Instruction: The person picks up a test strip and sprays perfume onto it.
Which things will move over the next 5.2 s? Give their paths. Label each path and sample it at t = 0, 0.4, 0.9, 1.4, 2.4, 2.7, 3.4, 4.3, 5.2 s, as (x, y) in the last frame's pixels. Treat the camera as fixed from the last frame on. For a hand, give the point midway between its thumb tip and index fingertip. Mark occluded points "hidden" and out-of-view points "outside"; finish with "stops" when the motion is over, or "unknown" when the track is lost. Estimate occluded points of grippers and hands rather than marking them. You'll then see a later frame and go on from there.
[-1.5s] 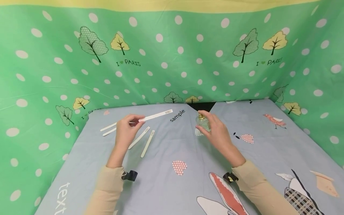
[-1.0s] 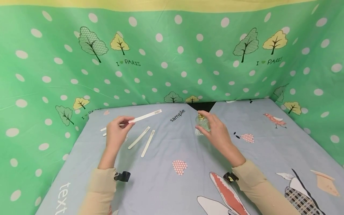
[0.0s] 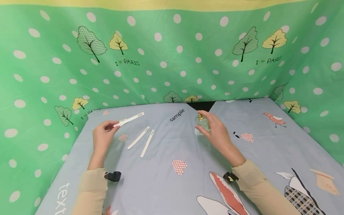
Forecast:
glass perfume bottle: (202, 122) (201, 122) (201, 122) (201, 122) (200, 123) (200, 123) (199, 123) (198, 121) (194, 118)
white paper test strip: (127, 121) (123, 124) (120, 128) (122, 129) (114, 135) stops
white paper test strip: (139, 138) (139, 138) (139, 138) (139, 138) (139, 138) (139, 138) (139, 137) (147, 120) (164, 112)
left hand: (115, 124) (110, 128) (106, 134) (105, 136) (115, 136) (121, 140) (126, 147) (135, 127) (150, 118)
right hand: (196, 120) (195, 120) (195, 120) (196, 120) (195, 120) (194, 121) (193, 121) (192, 118) (187, 114)

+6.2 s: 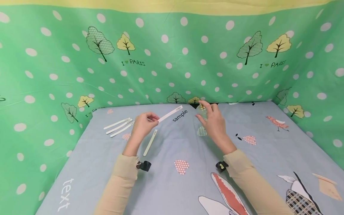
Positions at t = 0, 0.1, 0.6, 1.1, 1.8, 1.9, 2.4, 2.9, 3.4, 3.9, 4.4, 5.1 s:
white paper test strip: (168, 115) (166, 115) (149, 118) (134, 125) (127, 133) stops
white paper test strip: (150, 143) (150, 143) (150, 143) (150, 143) (150, 143) (150, 143) (150, 143) (150, 143) (150, 143) (151, 142) (152, 141) (166, 118)
left hand: (155, 121) (153, 121) (137, 124) (122, 132) (114, 140) (113, 140) (110, 141) (126, 142) (141, 147) (144, 151) (145, 145) (157, 122)
right hand: (196, 108) (197, 108) (201, 109) (202, 110) (201, 111) (201, 111) (200, 112) (199, 112) (198, 113) (198, 113) (197, 114) (193, 115)

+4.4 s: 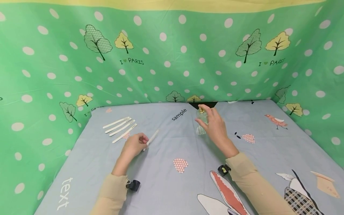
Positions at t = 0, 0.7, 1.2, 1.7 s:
white paper test strip: (151, 140) (165, 117) (173, 115) (168, 117)
left hand: (144, 144) (155, 121) (164, 119) (159, 120)

